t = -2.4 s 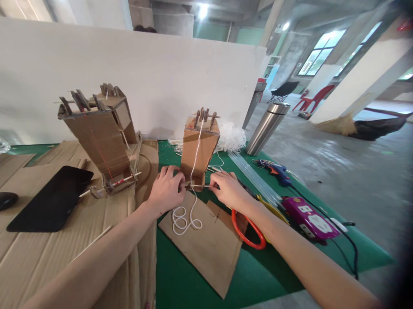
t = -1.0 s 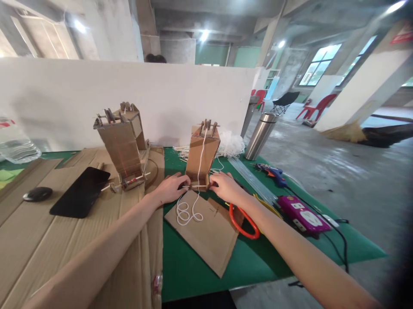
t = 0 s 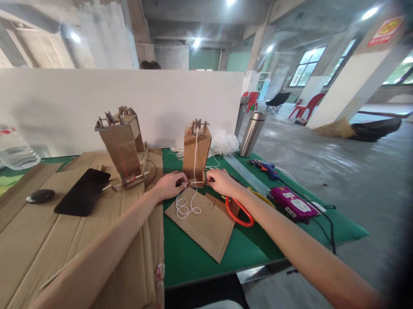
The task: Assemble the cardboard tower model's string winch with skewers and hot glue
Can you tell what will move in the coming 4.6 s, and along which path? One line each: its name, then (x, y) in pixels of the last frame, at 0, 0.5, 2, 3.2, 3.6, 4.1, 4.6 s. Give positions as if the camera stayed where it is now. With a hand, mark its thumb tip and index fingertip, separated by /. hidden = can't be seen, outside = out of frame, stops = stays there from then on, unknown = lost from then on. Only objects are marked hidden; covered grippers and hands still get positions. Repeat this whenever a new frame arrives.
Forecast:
left hand: (186, 185)/(185, 184) (185, 184)/(184, 185) (184, 187)/(186, 182) (183, 186)/(185, 183) (185, 184)/(185, 185) (184, 185)/(183, 185) (173, 173)/(173, 173)

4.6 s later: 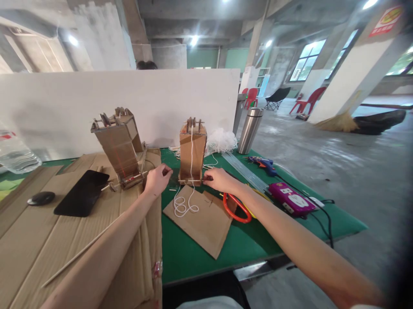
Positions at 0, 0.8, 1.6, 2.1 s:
white string: (189, 200) (189, 200) (195, 188) (199, 191)
left hand: (171, 172)/(171, 172) (176, 171)/(176, 165) (200, 207)/(202, 204) (213, 229)/(216, 233)

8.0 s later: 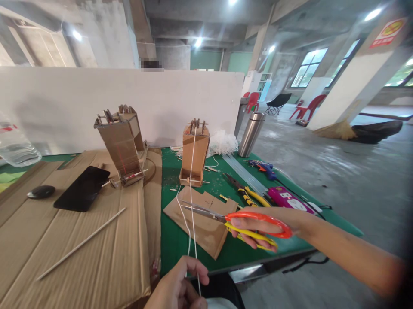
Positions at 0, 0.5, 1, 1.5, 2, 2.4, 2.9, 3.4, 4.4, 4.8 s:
white string: hidden hidden (191, 221) (191, 221) (191, 221) (191, 221) (191, 221) (197, 215) stops
orange and yellow scissors: (228, 221) (242, 236) (267, 199) (241, 194) (242, 200) stops
short wooden skewer axle: (195, 180) (195, 180) (195, 180) (195, 180) (195, 179) (200, 174) (202, 174) (202, 175) (196, 177) (199, 175)
right hand: (232, 223)/(250, 247) (246, 245)/(256, 254) (262, 206)/(277, 209) (234, 188)/(246, 194) (187, 138)/(196, 125) (187, 138)/(197, 126) (185, 144)/(196, 129) (184, 142)/(198, 129) (209, 176)/(206, 176) (209, 177)/(207, 177)

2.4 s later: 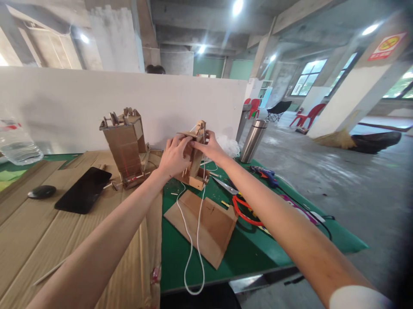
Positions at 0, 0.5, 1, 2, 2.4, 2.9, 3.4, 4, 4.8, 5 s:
white string: (198, 224) (198, 224) (201, 221) (201, 223) (200, 222) (192, 223) (192, 218) stops
left hand: (185, 155)/(193, 138) (179, 174)/(187, 164) (197, 184)/(190, 189) (186, 185)/(187, 178) (197, 181)/(195, 194) (191, 185)/(185, 176) (197, 183)/(194, 173) (193, 182)/(196, 173) (193, 184)/(196, 176) (194, 184)/(197, 177)
right hand: (191, 142)/(202, 131) (189, 148)/(200, 134) (188, 146)/(202, 134) (211, 181)/(208, 181) (211, 182)/(209, 182) (213, 180)/(211, 182) stops

